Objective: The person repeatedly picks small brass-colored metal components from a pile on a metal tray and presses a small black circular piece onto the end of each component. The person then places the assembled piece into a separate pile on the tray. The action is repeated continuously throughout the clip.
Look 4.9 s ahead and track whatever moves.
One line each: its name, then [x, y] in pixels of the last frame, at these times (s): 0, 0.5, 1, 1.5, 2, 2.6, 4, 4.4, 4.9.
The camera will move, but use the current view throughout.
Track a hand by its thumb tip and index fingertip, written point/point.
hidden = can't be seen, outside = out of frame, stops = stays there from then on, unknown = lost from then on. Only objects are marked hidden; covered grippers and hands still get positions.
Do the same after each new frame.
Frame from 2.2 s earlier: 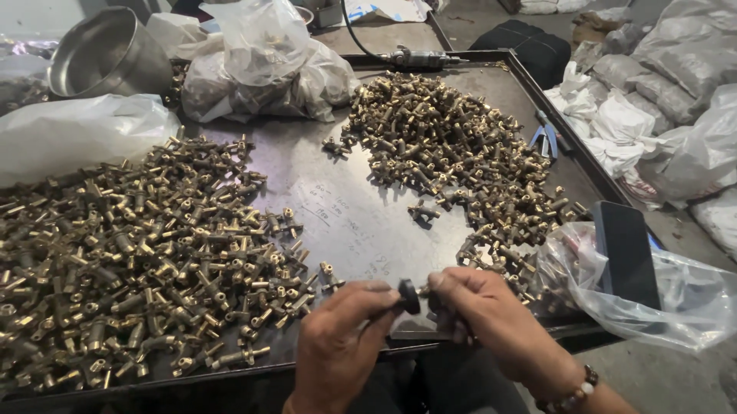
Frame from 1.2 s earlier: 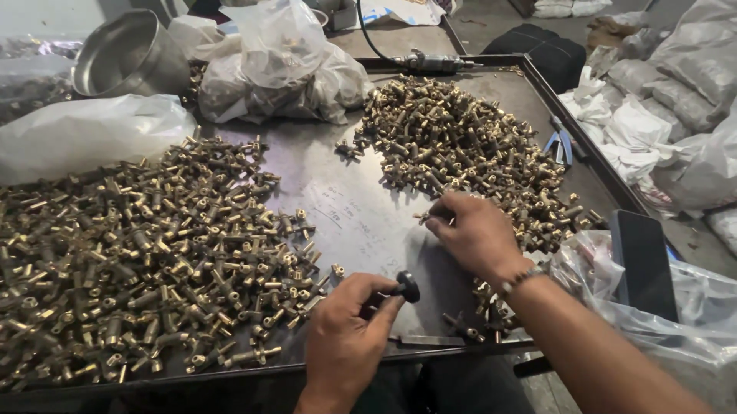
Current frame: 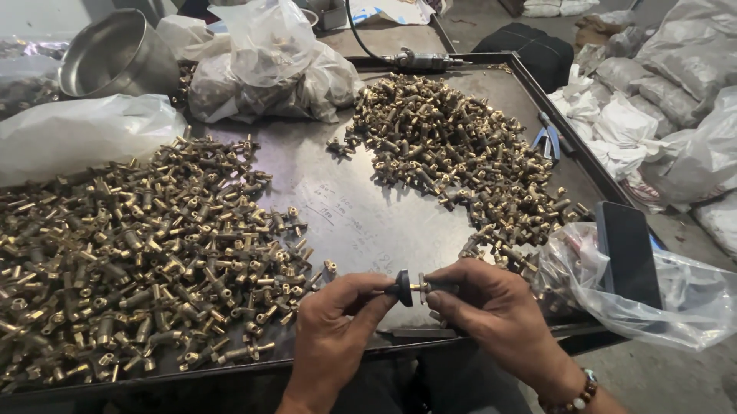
black round knob tool: [402, 287] [410, 301] [403, 293] [402, 286] [385, 274] [397, 282] [396, 293] [404, 290] [370, 283]
brass valve component: hidden hidden hidden hidden hidden [446, 274] [421, 290] [426, 289] [349, 206]
left hand: [393, 298]/[392, 284] [397, 313]/[397, 297] [389, 300]/[393, 284] [392, 297]/[388, 283] [375, 287]/[369, 275] [386, 294]/[378, 283] [381, 285]/[387, 280] [390, 300]/[387, 285] [388, 285]/[372, 286]
right hand: [433, 300]/[424, 288] [432, 309]/[427, 293] [425, 302]/[423, 292] [433, 277]/[427, 285] [420, 276]/[416, 245] [452, 283]/[457, 277] [424, 297]/[418, 291] [429, 289]/[422, 298] [384, 256]/[382, 195]

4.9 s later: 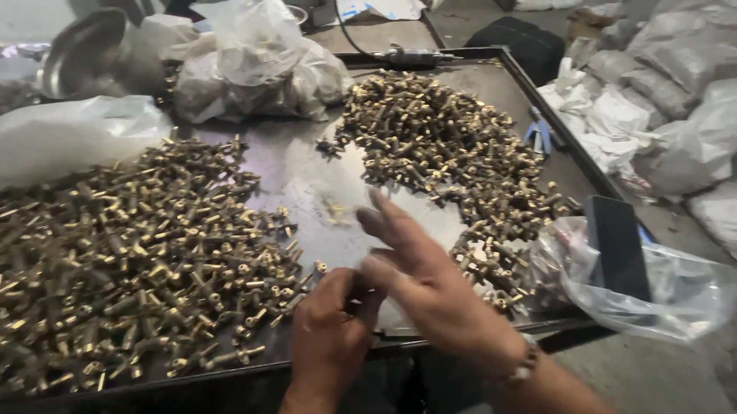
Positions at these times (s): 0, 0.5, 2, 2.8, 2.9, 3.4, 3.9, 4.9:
black round knob tool: [360, 287] [389, 292] [394, 293] [397, 288] [388, 278] [397, 289] [398, 307] [389, 282]
brass valve component: hidden hidden [413, 294] [439, 269] [448, 241] hidden hidden hidden
brass valve component: hidden hidden hidden hidden hidden hidden [450, 241] [415, 279]
left hand: [379, 288]/[363, 290] [384, 298]/[380, 278] [378, 298]/[380, 284] [387, 300]/[380, 285] [379, 291]/[371, 280] [386, 299]/[379, 286] [400, 307]/[398, 300] [376, 290]/[370, 278]
right hand: [372, 261]/[369, 199] [474, 240]/[468, 222] [415, 282]/[417, 290] [449, 268]/[443, 284] [455, 245]/[442, 253] [465, 263]/[457, 237] [451, 253]/[447, 244] [423, 275]/[411, 286]

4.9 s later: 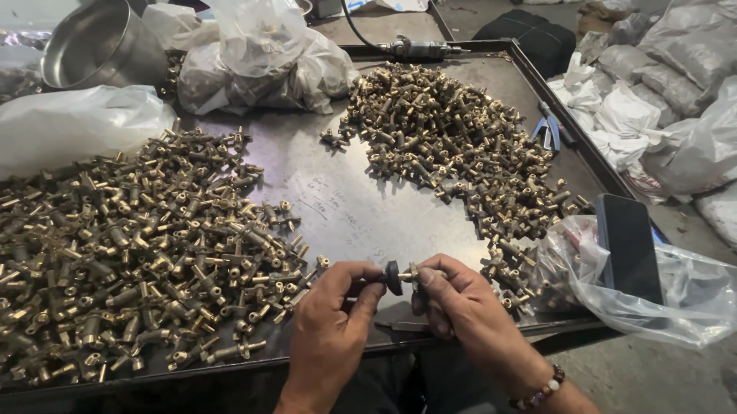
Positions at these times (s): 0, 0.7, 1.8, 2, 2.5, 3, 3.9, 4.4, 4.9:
brass valve component: hidden hidden [467, 267] [465, 268] [442, 260] [426, 276] [410, 288] [418, 280] [462, 239]
left hand: [380, 286]/[373, 274] [379, 289]/[382, 274] [385, 295]/[381, 283] [387, 298]/[383, 286] [387, 292]/[380, 281] [384, 288]/[379, 277] [375, 281]/[378, 269] [385, 297]/[383, 281] [380, 290]/[375, 277]
right hand: [427, 272]/[415, 283] [413, 285]/[407, 286] [504, 238]/[504, 217] [471, 272]/[484, 254] [459, 255]/[457, 246] [438, 276]/[426, 268] [418, 300]/[411, 287] [425, 284]/[415, 276] [475, 242]/[465, 231]

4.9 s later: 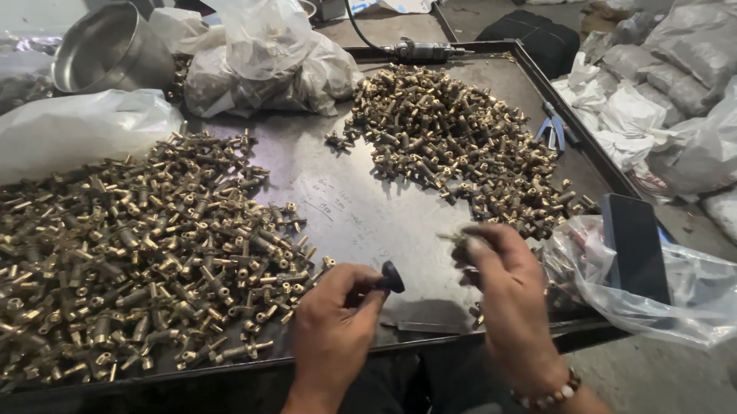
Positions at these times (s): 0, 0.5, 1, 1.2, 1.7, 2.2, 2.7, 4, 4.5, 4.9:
black round knob tool: [390, 277] [395, 288] [397, 293] [398, 287] [393, 279] [392, 279] [395, 279] [402, 286] stops
brass valve component: hidden hidden hidden hidden [411, 307] [392, 315] [421, 277] [440, 273] hidden hidden
right hand: [474, 243]/[463, 232] [469, 260]/[470, 228] [462, 266]/[466, 241] [445, 251]/[442, 242] [419, 287]/[413, 276] [406, 314]/[409, 302] [432, 286]/[424, 273] [451, 272]/[441, 273] [446, 243]/[451, 215] [439, 263]/[448, 249]

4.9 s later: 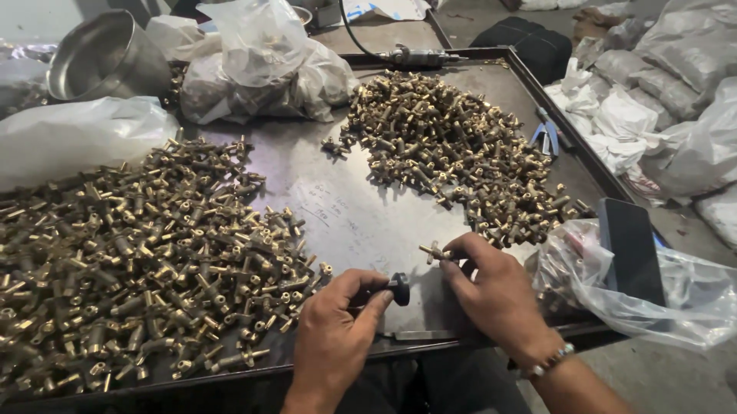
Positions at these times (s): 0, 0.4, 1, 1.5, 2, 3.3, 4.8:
brass valve component: [441, 254] [428, 275] [422, 289] [418, 283] [430, 287] [330, 215] [330, 215]
right hand: [442, 267]/[451, 253] [442, 276]/[431, 269] [431, 287]/[420, 289] [422, 295]/[414, 288] [438, 280]/[432, 298] outside/[531, 380] [442, 287]/[434, 279]

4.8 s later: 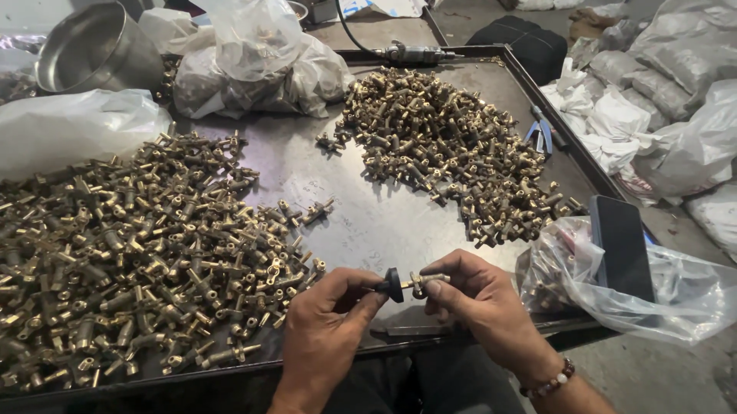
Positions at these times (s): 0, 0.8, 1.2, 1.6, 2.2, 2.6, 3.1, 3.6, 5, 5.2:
black round knob tool: [393, 285] [401, 291] [406, 293] [391, 285] [404, 291] [406, 286] [411, 292] [405, 290] stops
brass valve component: hidden hidden hidden hidden [460, 287] [433, 280] [426, 287] [424, 288] hidden hidden
brass valve component: hidden hidden hidden hidden hidden hidden hidden hidden [483, 294] [465, 273]
left hand: [381, 295]/[379, 286] [389, 301]/[390, 285] [389, 302]/[388, 290] [379, 298]/[375, 283] [392, 303]/[387, 292] [392, 300]/[388, 285] [398, 304]/[395, 287] [392, 301]/[394, 284] [393, 305]/[387, 294] [391, 303]/[389, 294]
right hand: [434, 285]/[426, 276] [426, 299]/[423, 284] [435, 286]/[427, 283] [414, 240]/[422, 164] [468, 295]/[465, 281] [444, 284]/[434, 272] [436, 283]/[420, 292] [430, 292]/[418, 291] [478, 306]/[482, 288] [459, 277]/[455, 261]

